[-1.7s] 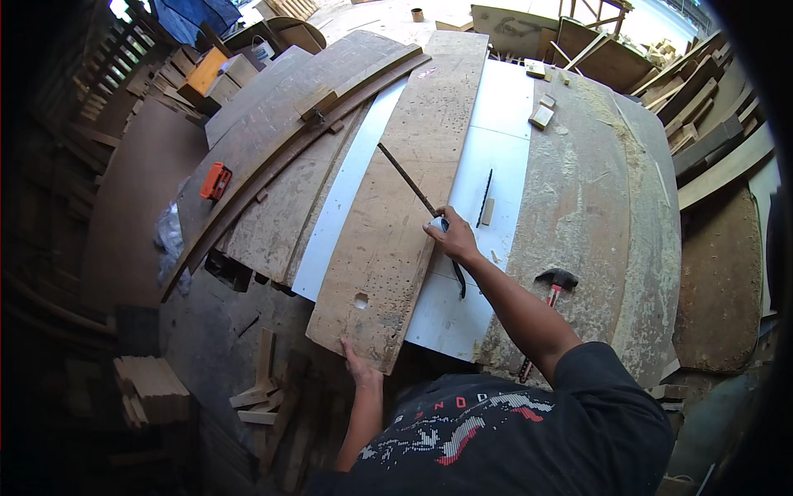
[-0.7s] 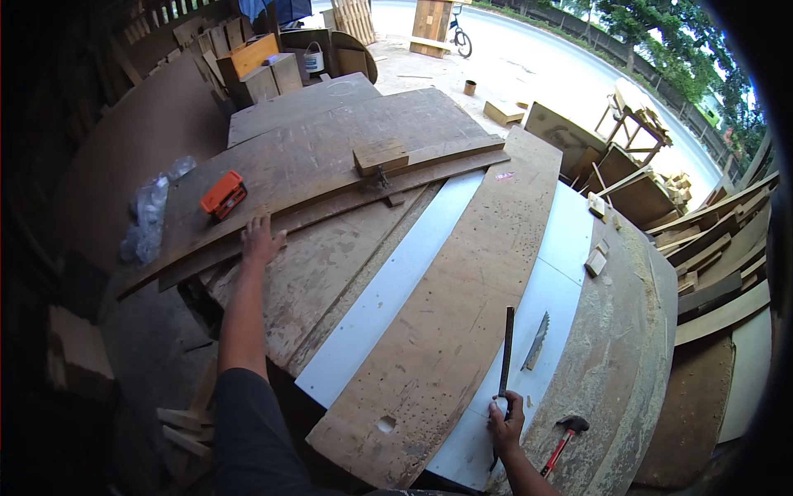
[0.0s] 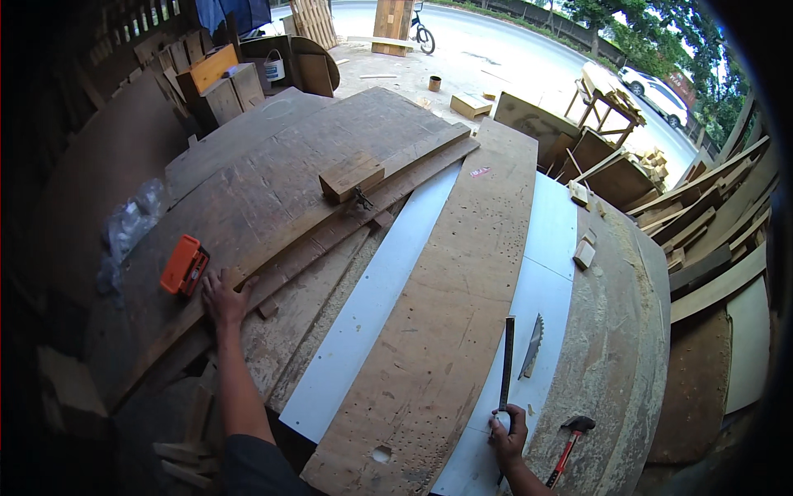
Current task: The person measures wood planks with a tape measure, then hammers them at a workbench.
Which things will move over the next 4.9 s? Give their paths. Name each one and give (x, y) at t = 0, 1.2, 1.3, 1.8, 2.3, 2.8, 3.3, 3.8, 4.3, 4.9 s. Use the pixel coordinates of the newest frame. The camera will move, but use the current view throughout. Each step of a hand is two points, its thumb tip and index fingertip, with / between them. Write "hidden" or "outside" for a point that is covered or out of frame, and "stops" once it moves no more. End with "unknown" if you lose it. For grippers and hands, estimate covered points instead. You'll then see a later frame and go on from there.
tape measure: (502, 422) (558, 403) (576, 391) (549, 387) (558, 393) stops
wide plywood board with a hole: (452, 291) (448, 299) (442, 298) (437, 309) (439, 309) (438, 312) (437, 317) (436, 322) (428, 342) (434, 329)
long wooden fence rail with clamp block: (305, 229) (275, 215) stops
left hand: (251, 284)/(221, 273) (328, 489)/(321, 474) (348, 487)/(345, 470) (352, 477)/(349, 459) (352, 470)/(349, 455) (358, 473)/(352, 457) unknown
right hand: (493, 422)/(501, 412) (546, 410)/(554, 390) (562, 399)/(570, 380) (543, 398)/(547, 379) (551, 403)/(555, 383) stops

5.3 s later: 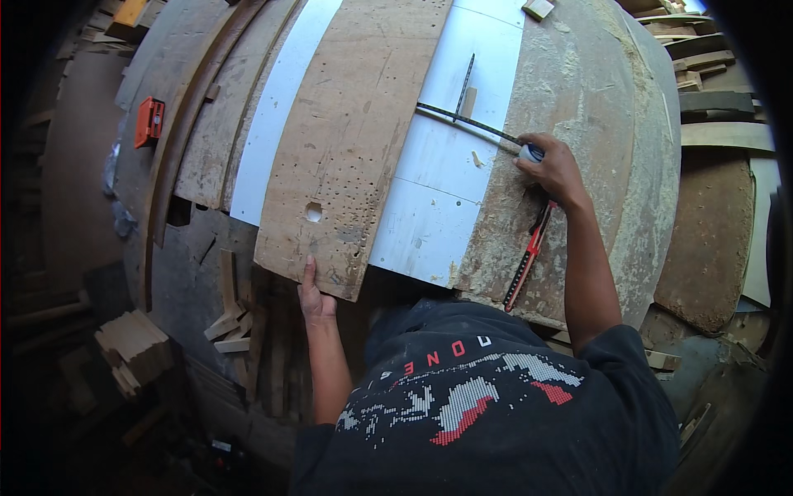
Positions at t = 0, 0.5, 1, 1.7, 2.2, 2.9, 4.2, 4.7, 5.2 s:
tape measure: (532, 154) (531, 153) (530, 154) (562, 102) (547, 91) stops
right hand: (522, 162)/(525, 141) (520, 161)/(524, 140) (521, 162)/(524, 140) (551, 108)/(555, 91) (539, 97)/(538, 80) stops

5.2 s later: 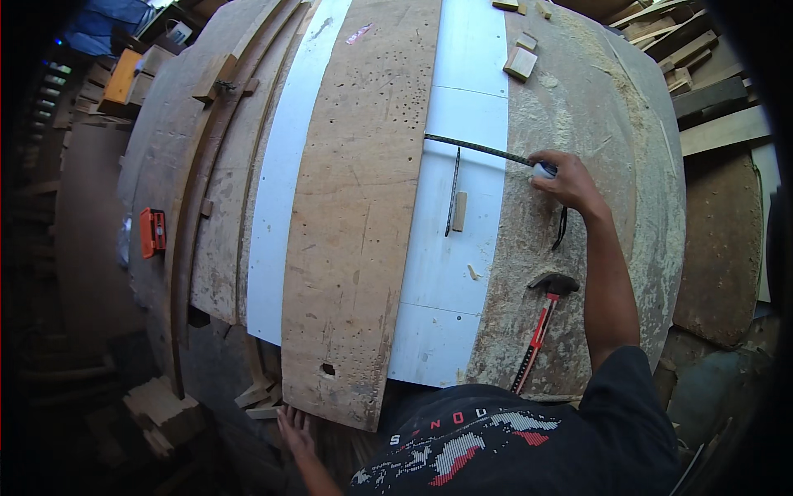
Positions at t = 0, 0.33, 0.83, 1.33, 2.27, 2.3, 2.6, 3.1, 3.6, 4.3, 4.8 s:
tape measure: (544, 170) (544, 171) (541, 168) (539, 167) (541, 165) (540, 165) (539, 164) (543, 167) (530, 253) stops
left hand: (278, 410)/(284, 402) (287, 358)/(294, 370) (281, 356)/(289, 364) (281, 353)/(289, 365) (282, 344)/(287, 356) (282, 344)/(287, 356) (284, 346)/(288, 355) (284, 345)/(289, 351) stops
right hand: (537, 181)/(534, 159) (538, 182)/(534, 161) (534, 178)/(531, 157) (534, 177)/(530, 157) (535, 174)/(530, 155) (535, 174)/(530, 155) (534, 174)/(529, 154) (536, 178)/(533, 157) (522, 264)/(520, 240) stops

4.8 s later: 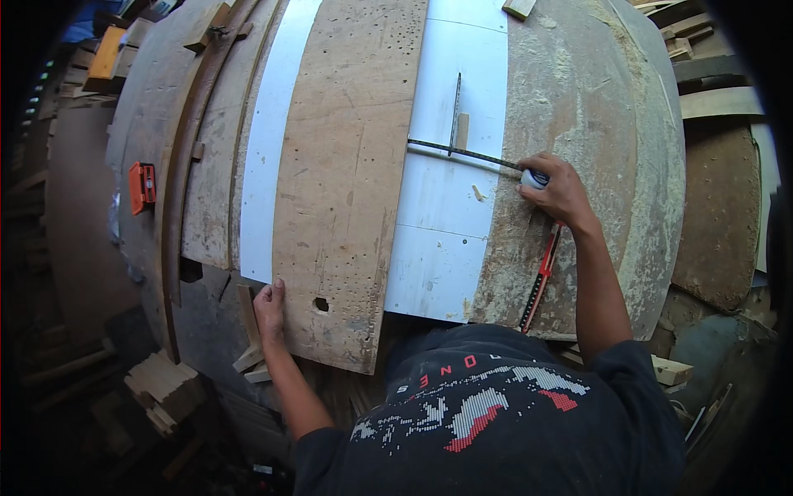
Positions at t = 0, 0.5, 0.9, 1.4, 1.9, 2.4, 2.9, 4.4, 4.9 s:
left hand: (278, 280)/(284, 293) (279, 279)/(284, 294) (278, 280)/(285, 290) (277, 278)/(284, 294) (277, 279)/(285, 291) (277, 279)/(286, 288) (277, 279)/(285, 290) (321, 305)/(266, 278) (316, 303)/(269, 276)

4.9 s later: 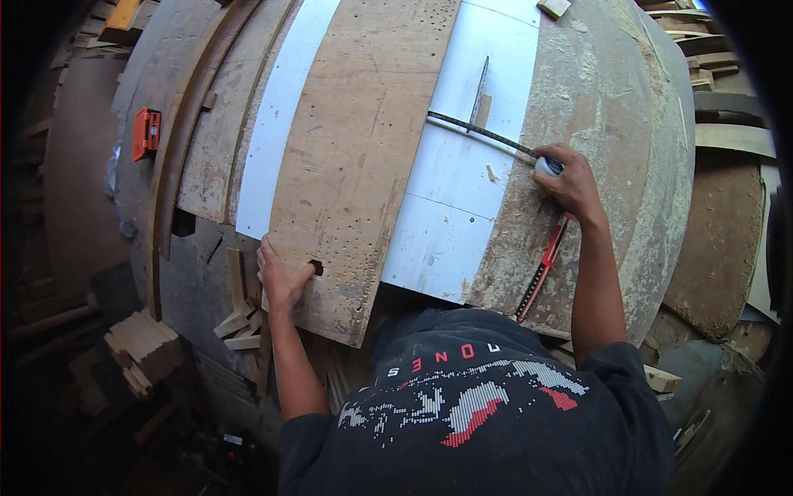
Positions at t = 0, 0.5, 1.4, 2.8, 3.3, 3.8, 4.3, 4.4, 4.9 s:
tape measure: (549, 166) (549, 166) (549, 166) (564, 96) (566, 96) stops
right hand: (539, 174)/(540, 152) (539, 174)/(541, 153) (541, 173)/(541, 152) (557, 103)/(554, 84) stops

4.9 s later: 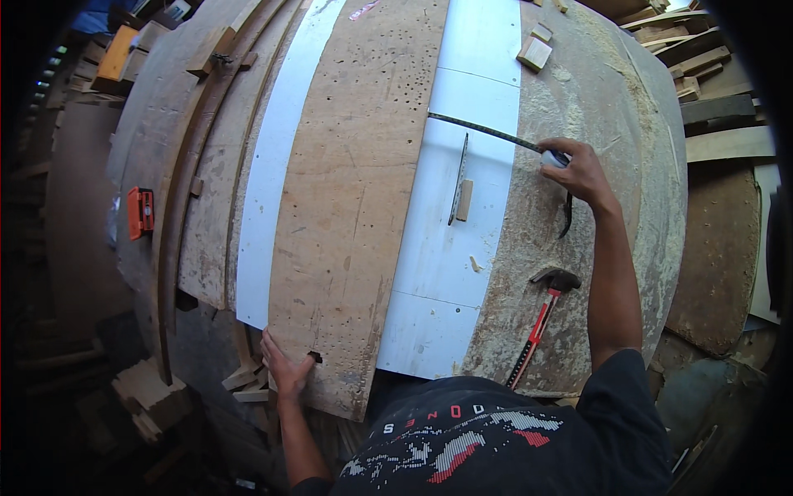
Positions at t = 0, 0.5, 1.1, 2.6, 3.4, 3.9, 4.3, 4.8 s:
tape measure: (555, 159) (542, 247) (533, 249) (533, 247) (531, 247) (532, 246) (531, 245) (568, 177)
right hand: (545, 170)/(543, 148) (534, 256)/(534, 231) (525, 257)/(524, 233) (525, 255)/(525, 232) (522, 255)/(524, 232) (523, 254)/(524, 231) (522, 253)/(524, 231) (554, 186)/(555, 164)

